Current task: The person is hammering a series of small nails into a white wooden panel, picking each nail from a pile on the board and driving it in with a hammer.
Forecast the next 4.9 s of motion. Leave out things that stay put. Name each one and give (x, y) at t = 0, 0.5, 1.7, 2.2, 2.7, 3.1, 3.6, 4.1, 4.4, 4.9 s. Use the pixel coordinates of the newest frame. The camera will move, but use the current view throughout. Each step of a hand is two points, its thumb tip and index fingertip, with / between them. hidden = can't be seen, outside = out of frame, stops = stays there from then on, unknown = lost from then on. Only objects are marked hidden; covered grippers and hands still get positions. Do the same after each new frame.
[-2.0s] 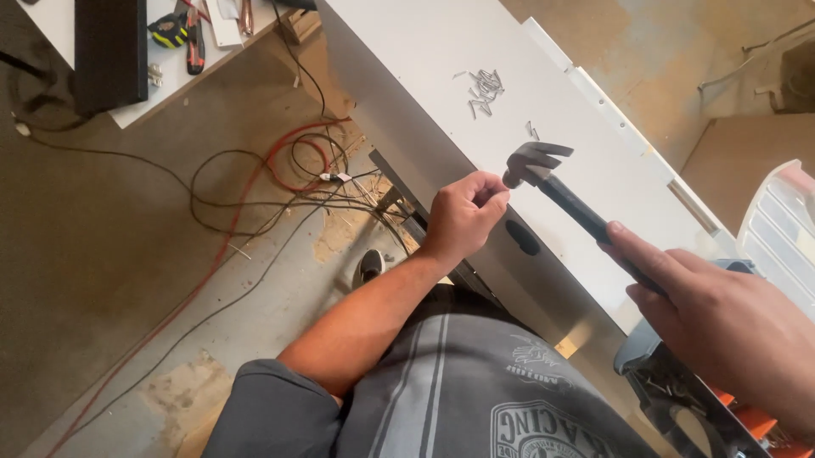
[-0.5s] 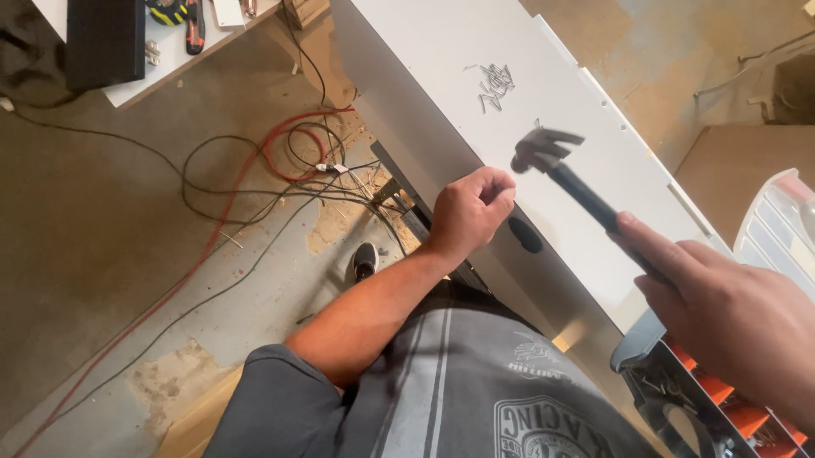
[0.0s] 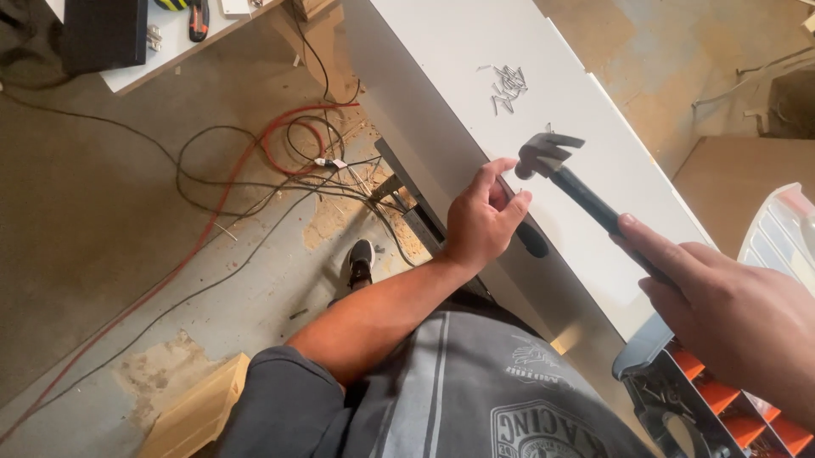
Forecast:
claw hammer with black and red handle: (599, 211) (600, 206) (597, 223) (621, 223) (608, 240) (680, 246) (697, 268) (613, 252) (613, 259) (607, 235)
left hand: (526, 194)/(513, 165) (526, 193)/(512, 166) (541, 215)/(513, 164) (543, 218)/(513, 164) (543, 220)/(516, 164) (538, 257)/(552, 215) (421, 26)/(416, 23) (485, 71)/(477, 75) (485, 53)/(479, 74) (483, 67)/(475, 85)
right hand: (655, 289)/(631, 227) (656, 282)/(633, 220) (647, 303)/(628, 239) (641, 309)/(636, 250) (641, 322)/(631, 256) (685, 341)/(715, 274) (639, 345)/(713, 291) (531, 284)/(605, 269) (539, 287)/(606, 267) (553, 266)/(594, 240)

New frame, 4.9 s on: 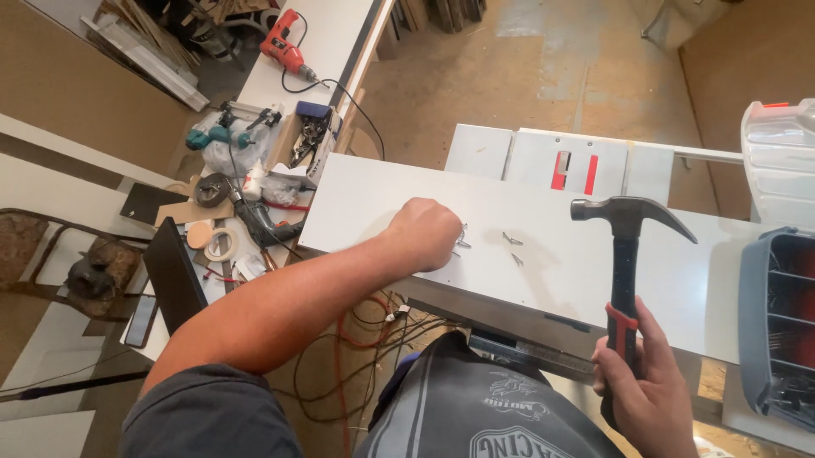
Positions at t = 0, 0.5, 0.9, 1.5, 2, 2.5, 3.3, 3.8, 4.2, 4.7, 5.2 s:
claw hammer with black and red handle: (624, 293) (583, 291) (522, 290) (478, 289) (424, 268) (363, 263) (366, 269) (363, 266) (353, 246) (369, 264) (377, 254)
small metal nail: hidden (422, 355) (376, 324) (322, 288) (324, 258) (333, 250) (333, 254) (332, 253) (333, 254) hidden hidden
left hand: (431, 237)/(435, 250) (411, 357)/(423, 349) (360, 377)/(366, 384) (322, 284)/(322, 286) (330, 256)/(335, 257) (334, 253)/(335, 255) (338, 254)/(336, 254) (334, 255)/(335, 254) (340, 262)/(318, 231) (347, 265)/(317, 229) (338, 264)/(318, 229)
right hand: (602, 354)/(619, 301) (557, 351)/(579, 300) (496, 350)/(523, 297) (457, 347)/(485, 292) (430, 334)/(439, 270) (401, 313)/(376, 266) (408, 310)/(378, 269) (404, 309)/(375, 268) (394, 302)/(366, 255) (415, 306)/(383, 267) (414, 308)/(389, 267)

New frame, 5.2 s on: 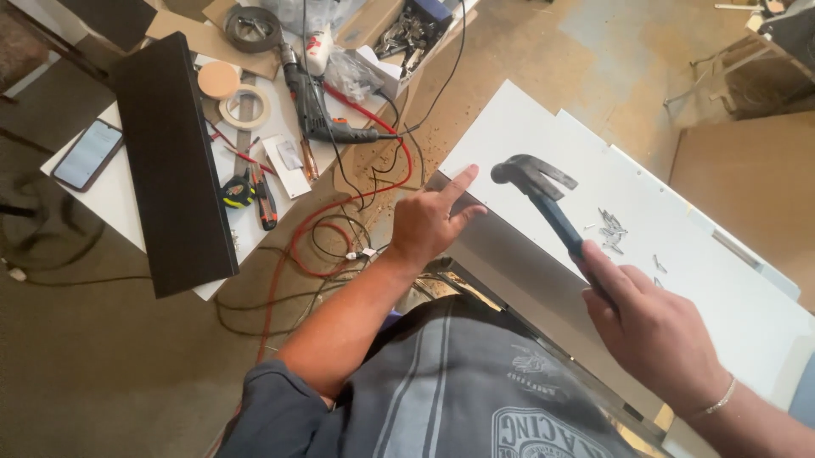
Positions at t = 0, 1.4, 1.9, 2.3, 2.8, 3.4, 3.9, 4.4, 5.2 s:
claw hammer with black and red handle: (564, 232) (551, 258) (779, 300) (804, 317) (784, 313) (781, 300) (770, 297) (785, 299) (774, 291)
left hand: (488, 217)/(475, 166) (489, 216)/(477, 173) (580, 290)/(574, 272) (661, 352)/(669, 288) (547, 267)/(513, 196) (504, 182)/(501, 175) (571, 223)/(566, 230) (577, 224)/(579, 230) (628, 284)/(636, 277)
right hand: (591, 305)/(584, 253) (586, 326)/(574, 267) (742, 336)/(771, 296) (769, 352)/(804, 305) (756, 351)/(791, 302) (749, 337)/(792, 297) (737, 341)/(779, 298) (760, 341)/(792, 295) (757, 328)/(779, 288)

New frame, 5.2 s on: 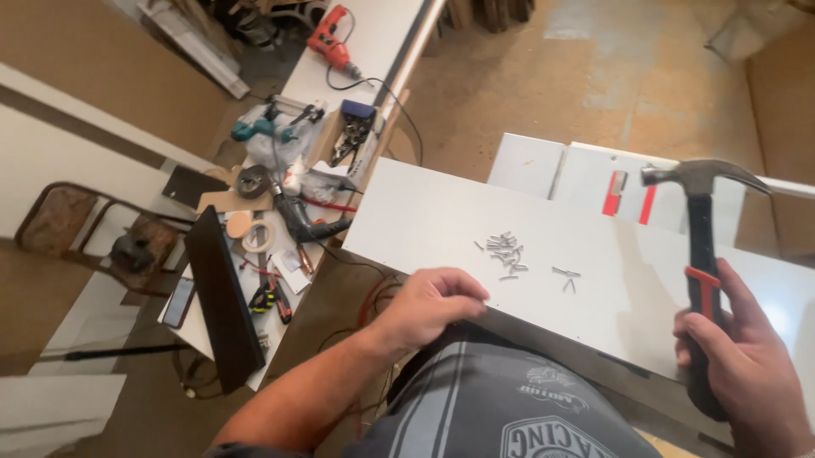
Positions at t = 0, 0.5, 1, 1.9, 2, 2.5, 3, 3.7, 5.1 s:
claw hammer with black and red handle: (702, 265) hidden hidden (391, 146) (392, 147) (387, 142) (388, 144) (404, 192) (395, 194)
small metal nail: (488, 305) hidden hidden (351, 166) (358, 151) (379, 158) (382, 158) (373, 156) (367, 159)
left hand: (482, 310)/(488, 301) (419, 389)/(420, 387) (312, 224)/(311, 223) (349, 169)/(346, 167) (356, 161)/(354, 157) (379, 159)/(383, 155) (379, 158)/(382, 156) (371, 156)/(372, 157) (367, 158)/(368, 158)

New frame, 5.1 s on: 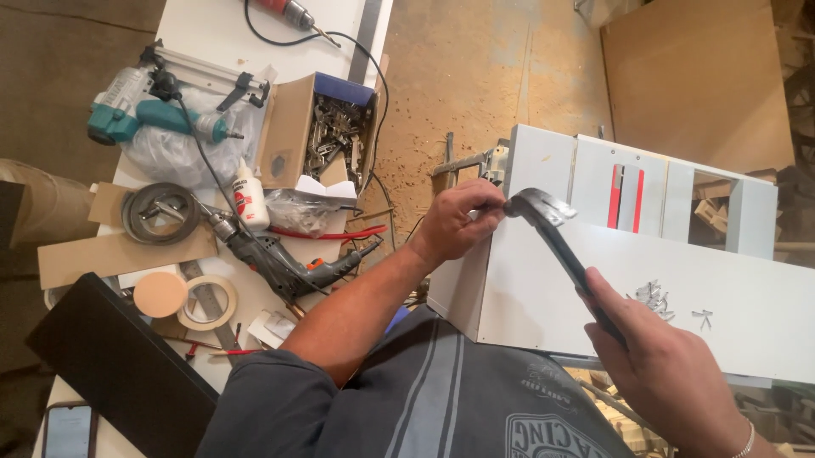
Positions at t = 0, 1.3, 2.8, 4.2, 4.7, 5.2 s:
claw hammer with black and red handle: (570, 265) (588, 255) (574, 254) outside outside outside
left hand: (500, 208)/(505, 210) (498, 227)/(504, 212) (498, 224)/(499, 213) (607, 262)/(596, 266) (689, 371)/(693, 306) (700, 324)/(714, 318)
right hand: (594, 337)/(592, 272) (614, 328)/(608, 267) (585, 320)/(583, 267) outside (802, 347)/outside (801, 349)/outside

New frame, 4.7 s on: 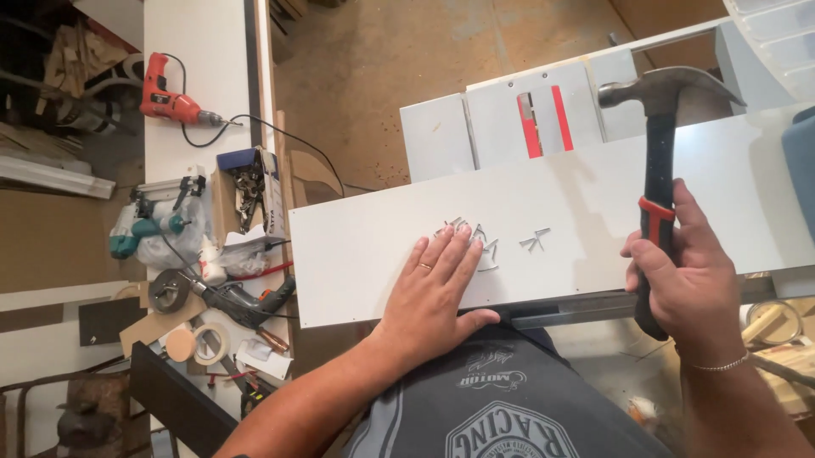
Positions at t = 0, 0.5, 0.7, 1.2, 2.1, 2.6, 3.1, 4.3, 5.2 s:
claw hammer with black and red handle: (658, 191) (661, 189) (660, 188) (666, 189) (659, 190) (664, 190) (661, 193) (550, 211) (258, 141)
small metal nail: hidden hidden hidden hidden hidden hidden (446, 274) (244, 271) hidden
left hand: (494, 310)/(476, 240) (471, 258)/(480, 248) (453, 244)/(483, 239) (455, 261)/(460, 251) (448, 263)/(440, 278) (437, 269)/(433, 281) (447, 301)/(446, 275) (243, 280)/(246, 266) (269, 372)/(283, 380)
right hand: (636, 243)/(668, 179) (648, 245)/(672, 176) (650, 244)/(671, 175) (653, 245)/(678, 177) (650, 246)/(669, 177) (653, 246)/(672, 179) (651, 247)/(668, 176) (560, 281)/(558, 218) (278, 182)/(267, 139)

